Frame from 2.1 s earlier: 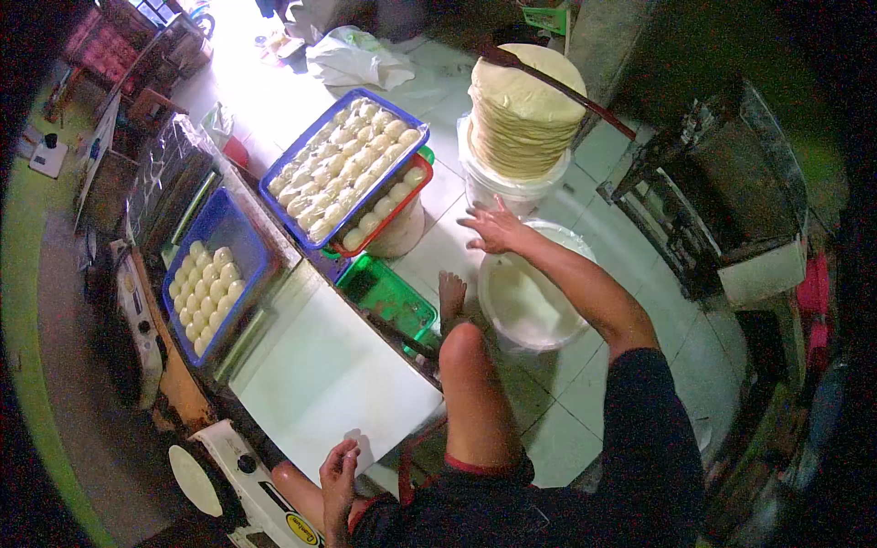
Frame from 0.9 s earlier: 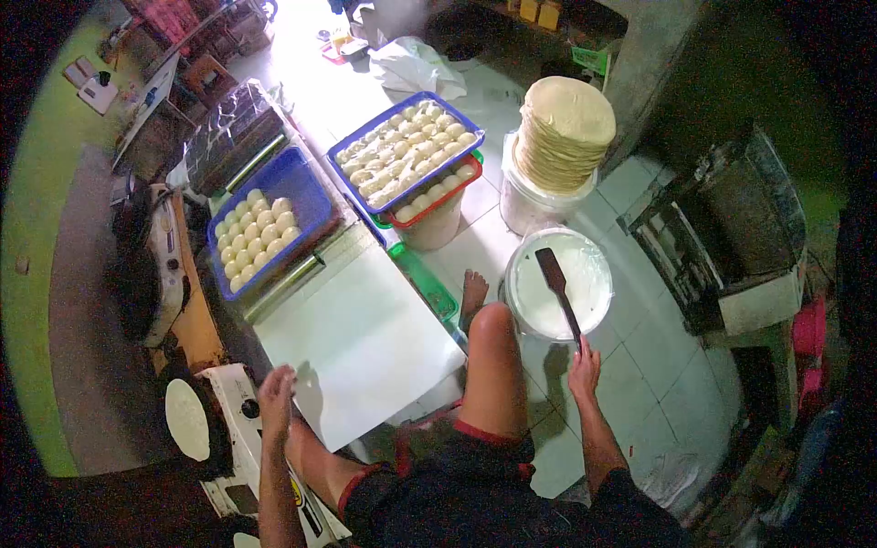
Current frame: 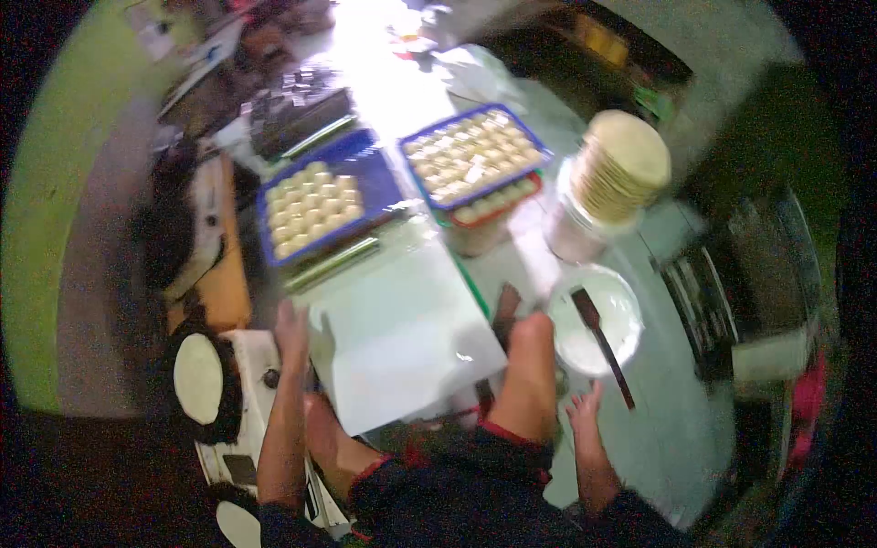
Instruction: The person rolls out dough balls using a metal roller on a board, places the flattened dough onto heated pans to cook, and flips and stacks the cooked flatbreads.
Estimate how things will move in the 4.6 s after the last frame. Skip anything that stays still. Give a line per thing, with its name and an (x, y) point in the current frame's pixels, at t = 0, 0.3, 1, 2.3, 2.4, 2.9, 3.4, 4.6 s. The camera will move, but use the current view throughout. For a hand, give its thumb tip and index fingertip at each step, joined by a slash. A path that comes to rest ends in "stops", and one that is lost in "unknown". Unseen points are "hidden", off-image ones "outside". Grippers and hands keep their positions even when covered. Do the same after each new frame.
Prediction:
metal roller: (333, 263) (333, 263) (333, 263) (333, 263) (333, 263) (360, 320) (370, 321) (378, 315)
clear plastic sheet: hidden (326, 211) (311, 265) (388, 315) (388, 329) stops
piece of pale dough: (345, 184) (345, 184) (344, 186) (363, 341) (363, 341) (359, 342) (369, 349) (388, 336)
left hand: (299, 306)/(290, 298) (263, 260)/(258, 273) (287, 328)/(252, 316) (334, 378)/(333, 372) (365, 398)/(364, 391) (400, 412)/(402, 406) (395, 417)/(397, 410) (399, 416)/(400, 403)
right hand: (598, 379)/(588, 389) (581, 326)/(579, 320) (340, 191)/(353, 186) (452, 265)/(445, 256) (439, 230)/(432, 213) (356, 339)/(333, 321) (363, 340)/(341, 324) (353, 316)/(361, 312)

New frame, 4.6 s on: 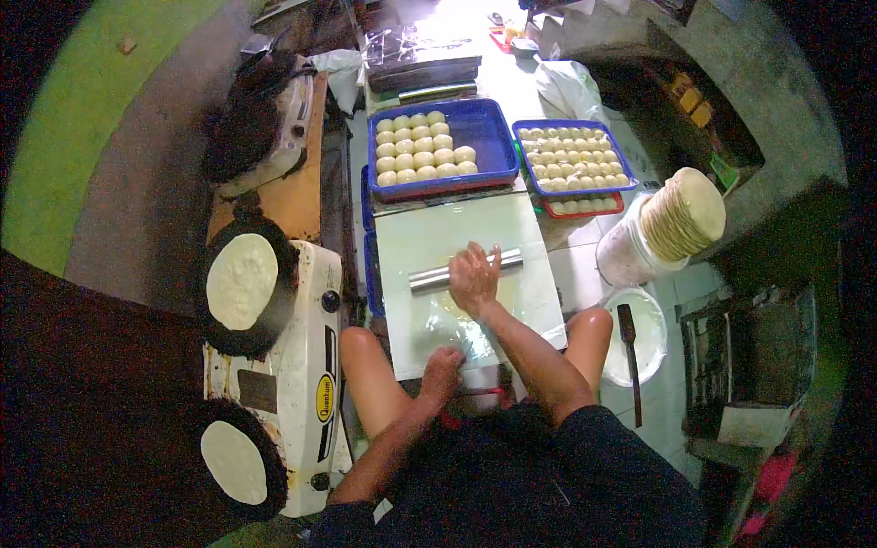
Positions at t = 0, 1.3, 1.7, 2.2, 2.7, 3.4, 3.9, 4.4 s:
long dark wooden spatula: (633, 363) (633, 363) (633, 363) (636, 349) (327, 322) (219, 290) (282, 296) (294, 310)
metal roller: (466, 270) (468, 265) (445, 208) stops
round pale flatbread: (241, 281) (241, 281) (241, 281) (241, 281) (241, 281) (209, 296) (207, 305) (218, 304)
left hand: (456, 372)/(461, 359) (459, 362)/(462, 358) (484, 277)/(486, 247) (497, 311)/(501, 281) (441, 351)/(431, 316) (379, 371)/(367, 352) (379, 382)/(364, 357) (375, 403)/(356, 393)
right hand: (453, 261)/(458, 261) (465, 277)/(448, 255) (586, 257)/(610, 237) (637, 386)/(651, 377) (396, 332)/(380, 319) (261, 275)/(252, 271) (338, 297)/(321, 287) (330, 325)/(317, 312)

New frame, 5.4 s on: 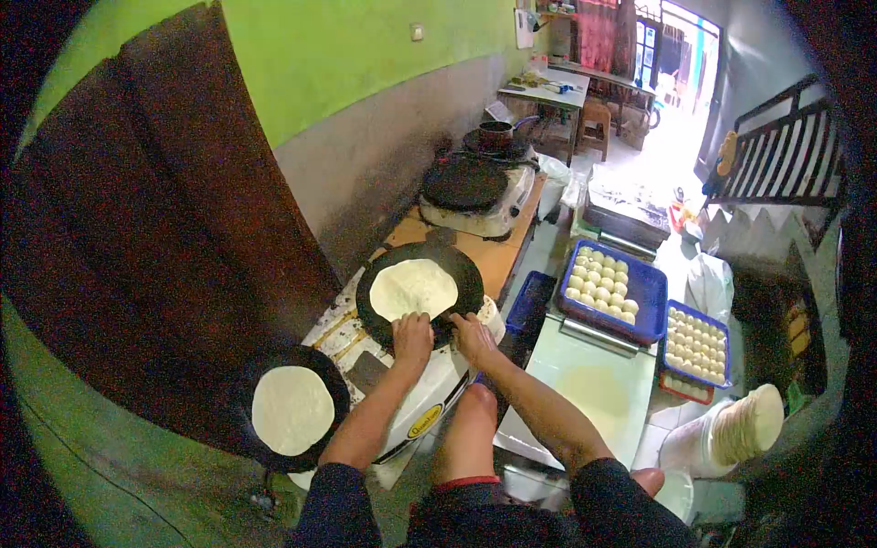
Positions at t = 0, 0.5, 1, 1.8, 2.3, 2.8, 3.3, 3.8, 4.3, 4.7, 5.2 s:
long dark wooden spatula: (441, 318) (677, 452) (662, 534) (660, 521) stops
clear plastic sheet: (582, 400) (582, 400) (582, 400) (582, 400) (581, 409) (601, 382) (584, 374) (610, 382) (649, 291) (611, 291) (611, 291)
piece of pale dough: (592, 401) (592, 401) (592, 401) (592, 401) (592, 401) (592, 401) (603, 374) (627, 383) (613, 381) stops
round pale flatbread: (414, 289) (683, 412) (679, 503) (662, 506) stops
left hand: (430, 328)/(426, 319) (580, 420)/(581, 411) (599, 465)/(605, 457) (571, 458)/(582, 445) (557, 447)/(567, 438) (613, 349)/(614, 343) (605, 333)/(603, 329) (611, 365)/(608, 362) (653, 280)/(661, 265) (591, 365)/(600, 352) (588, 377)/(584, 386)
right hand: (456, 332)/(451, 318) (665, 497)/(672, 487) outside/(649, 547) (636, 544)/(639, 544) outside/(595, 544) (671, 460)/(663, 462) (606, 372)/(606, 375) (584, 476)/(578, 462) (616, 364)/(615, 367) (599, 374)/(599, 365) (613, 388)/(602, 373)

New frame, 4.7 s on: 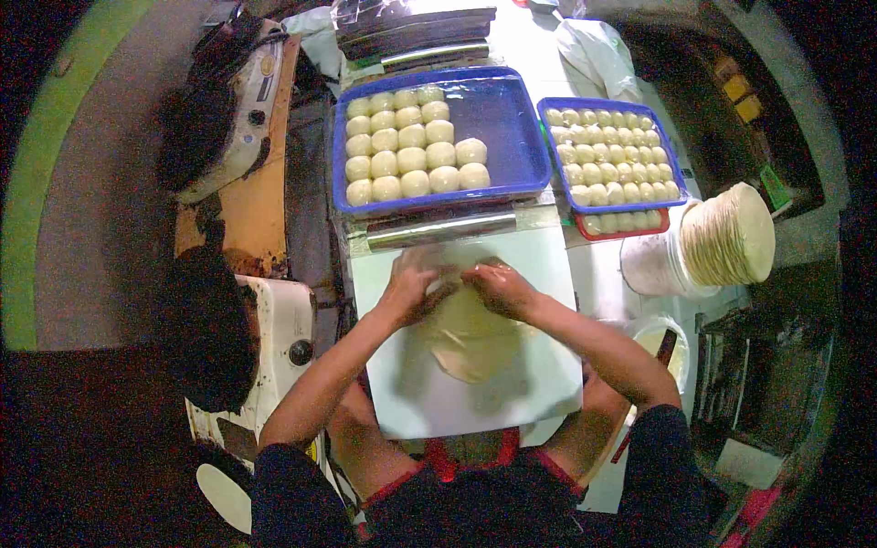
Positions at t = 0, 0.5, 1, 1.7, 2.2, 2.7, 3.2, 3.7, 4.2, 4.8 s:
clear plastic sheet: (438, 144) (438, 144) (438, 144) (438, 144) (438, 144) (438, 144) (433, 145) (417, 234) (455, 233) (431, 230)
piece of pale dough: (473, 326) (472, 339) (257, 523) (173, 367) (187, 350) (198, 339) stops
left hand: (446, 284)/(449, 259) (445, 316)/(450, 328) (245, 450)/(266, 445) (208, 411)/(206, 390) (206, 375)/(191, 359) (182, 335)/(173, 318) (339, 213)/(303, 205) (328, 347)/(323, 345) (377, 283)/(355, 263) (341, 248)/(336, 254)
right hand: (468, 289)/(461, 275) (492, 326)/(469, 293) (258, 477)/(210, 419) (214, 364)/(197, 346) (218, 357)/(214, 335) (215, 394)/(228, 378) (481, 352)/(475, 339) (486, 120)/(486, 101) (472, 131)/(469, 118) (444, 392)/(433, 356)

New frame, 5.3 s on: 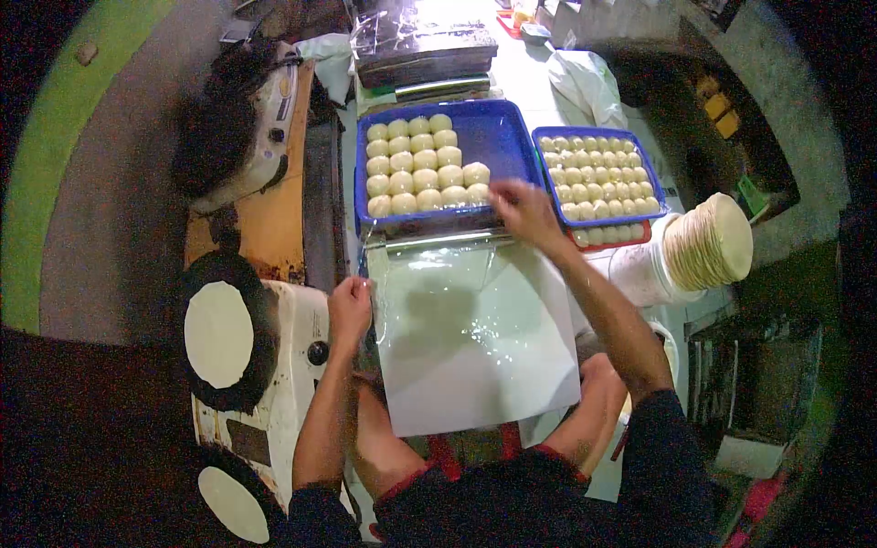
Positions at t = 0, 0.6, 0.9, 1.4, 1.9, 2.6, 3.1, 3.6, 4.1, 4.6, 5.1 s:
metal roller: (447, 241) (447, 241) (447, 241) (447, 241) (449, 242) (463, 328) (470, 324) (474, 329) (467, 303) (483, 330) (485, 325)
clear plastic sheet: (445, 267) (440, 228) (436, 280) (494, 299) (482, 343) (476, 346) (476, 340) (479, 341) (473, 338) (478, 342) (482, 343)
piece of pale dough: (476, 174) (502, 207) (472, 343) (476, 343) (477, 345) (475, 339) (472, 333) (485, 338) (470, 326) (479, 335) (491, 338)
left hand: (369, 280)/(365, 285) (366, 258)/(364, 261) (391, 264)/(386, 263) (433, 339)/(427, 332) (469, 414)/(473, 408) (467, 428)/(473, 418) (467, 426)/(473, 417) (467, 424)/(473, 415) (467, 426)/(474, 421) stops
right hand: (491, 195)/(493, 190) (493, 214)/(502, 191) (455, 351)/(452, 318) (453, 373)/(465, 331) (504, 253)/(493, 226) (458, 351)/(447, 327) (452, 345)/(455, 307) (456, 349)/(459, 327) (450, 312)/(452, 270) (468, 366)/(462, 349) (490, 332)/(484, 316)

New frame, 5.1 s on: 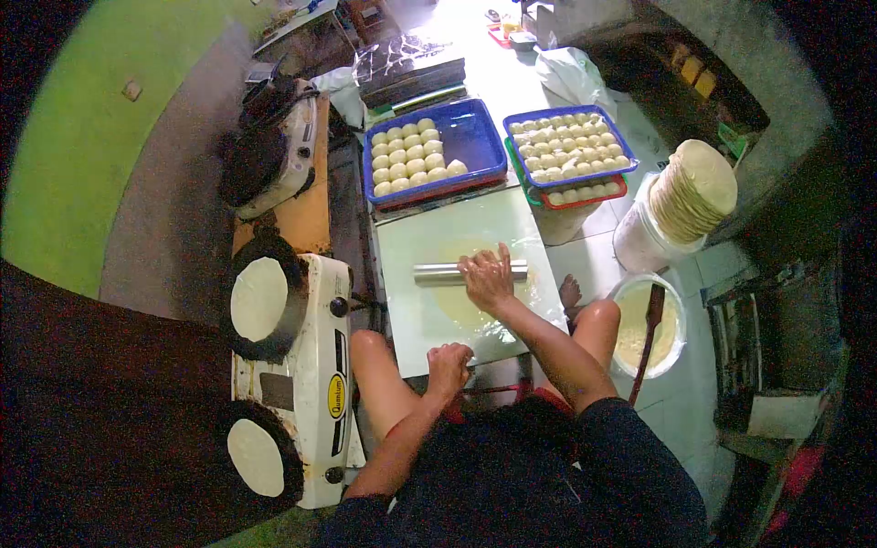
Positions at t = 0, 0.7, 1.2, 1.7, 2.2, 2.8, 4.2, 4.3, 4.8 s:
long dark wooden spatula: (647, 342) (647, 342) (647, 342) (647, 342) (657, 323) (296, 464) (286, 450) (270, 453) (505, 310)
metal roller: (471, 273) (480, 279) (482, 263) (434, 214) stops
round pale flatbread: (255, 458) (255, 458) (255, 458) (255, 458) (255, 458) (255, 458) (253, 457) (250, 457) (453, 260)
left hand: (462, 366)/(468, 359) (463, 370)/(468, 357) (465, 364)/(469, 357) (500, 267)/(481, 237) (455, 313)/(431, 286) (348, 431)/(341, 423) (265, 470)/(268, 469) (251, 475)/(249, 471) (340, 363)/(337, 351)
right hand: (468, 269)/(463, 257) (457, 290)/(442, 260) (471, 279)/(456, 250) (599, 252)/(622, 227) (651, 372)/(657, 361) (325, 466)/(308, 459) (304, 452)/(287, 450) (289, 455)/(268, 455) (545, 374)/(540, 355)

